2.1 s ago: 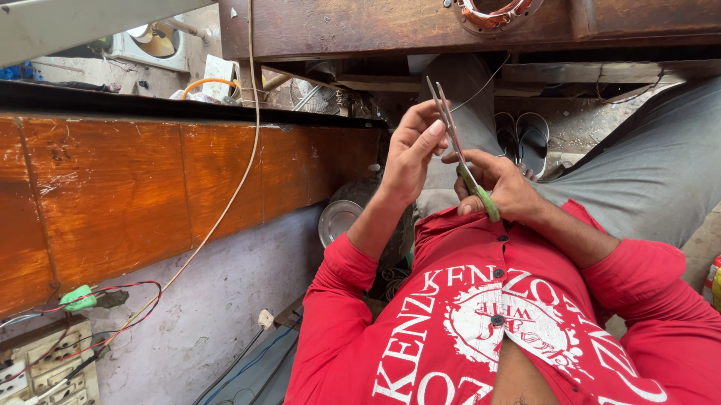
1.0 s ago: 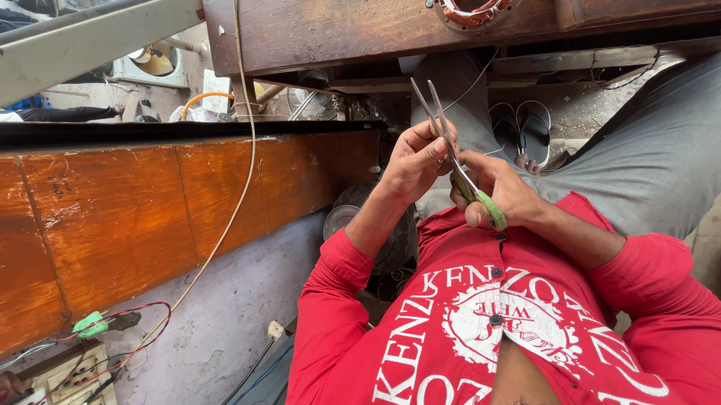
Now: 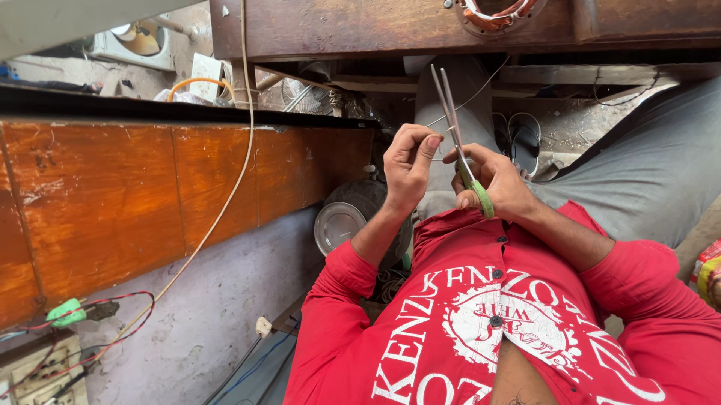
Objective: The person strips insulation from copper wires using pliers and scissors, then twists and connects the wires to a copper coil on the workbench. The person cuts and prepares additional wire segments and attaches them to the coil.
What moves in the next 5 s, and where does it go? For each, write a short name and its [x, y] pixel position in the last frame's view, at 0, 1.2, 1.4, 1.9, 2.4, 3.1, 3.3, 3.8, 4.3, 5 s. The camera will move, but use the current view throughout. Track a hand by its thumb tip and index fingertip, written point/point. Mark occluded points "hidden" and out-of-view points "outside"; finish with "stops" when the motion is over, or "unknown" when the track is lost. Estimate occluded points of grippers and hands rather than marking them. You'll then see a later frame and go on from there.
green-handled scissors: [460, 152] [437, 58] [397, 26] [392, 16] stops
short thin wire piece: [444, 135] [412, 126] [407, 135] [441, 132] [459, 135] [461, 133] [466, 131] [461, 129] [501, 162] [497, 163]
left hand: [436, 138]/[438, 140] [410, 131]/[412, 127] [404, 144]/[406, 139] [437, 139]/[434, 130] [456, 144]/[454, 135] [454, 147]/[453, 143] [453, 147]/[452, 144] [457, 142]/[456, 137] [489, 168]/[488, 159] [490, 173]/[490, 162]
right hand: [459, 206]/[447, 160] [435, 107]/[448, 55] [393, 66]/[391, 32] [447, 132]/[445, 121] [465, 136]/[465, 125] [462, 135]/[468, 129] [468, 133]/[472, 128] outside/[703, 88] [506, 170]/[508, 157] [501, 172]/[506, 163]

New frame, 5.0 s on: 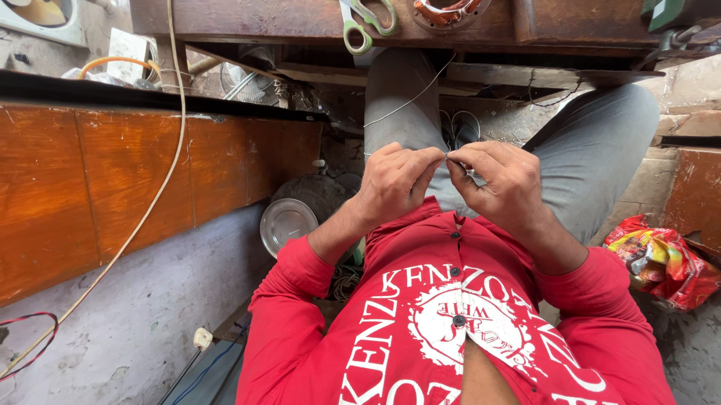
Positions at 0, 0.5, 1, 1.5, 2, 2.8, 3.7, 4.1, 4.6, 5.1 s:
short thin wire piece: [446, 155] [449, 158] [462, 162] [472, 119] [440, 138] [481, 102] [466, 103] [466, 91] stops
left hand: [439, 165]/[439, 155] [442, 166]/[443, 155] [441, 162]/[441, 152] [438, 148]/[442, 144] [416, 126]/[419, 123] [429, 162]/[432, 162] [535, 187]/[572, 170] [420, 149]/[441, 144] [534, 136]/[560, 117] [465, 90]/[464, 80]
right hand: [450, 164]/[454, 155] [450, 163]/[457, 160] [478, 163]/[482, 162] [530, 135]/[512, 114] [449, 139]/[443, 138] [488, 102]/[482, 104] [472, 100]/[466, 103] [473, 89]/[466, 95] [470, 92]/[464, 98] [469, 95]/[461, 100]

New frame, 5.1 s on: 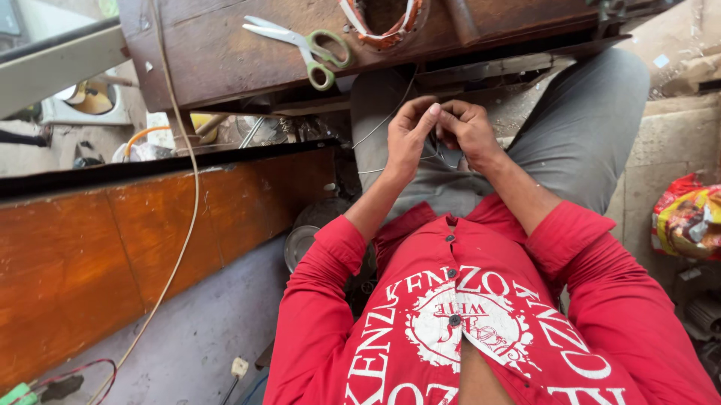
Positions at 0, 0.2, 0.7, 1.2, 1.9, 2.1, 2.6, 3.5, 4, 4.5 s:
short thin wire piece: [439, 106] [435, 111] [437, 116] [436, 121] [436, 120] [436, 120] [437, 121] [436, 120] [461, 101] [460, 106]
left hand: [434, 110]/[432, 100] [429, 117]/[434, 107] [432, 121]/[436, 114] [430, 120]/[433, 115] [430, 121]/[434, 116] [430, 122]/[433, 116] [432, 122]/[435, 117] [431, 123]/[432, 119] [448, 155]/[444, 150] [417, 128]/[422, 136]
right hand: [440, 112]/[435, 118] [441, 113]/[436, 120] [444, 118]/[440, 125] [444, 120]/[441, 128] [444, 118]/[441, 127] [445, 119]/[442, 128] [445, 117]/[444, 127] [442, 118]/[442, 116] [462, 101]/[463, 103] [465, 105]/[465, 107]

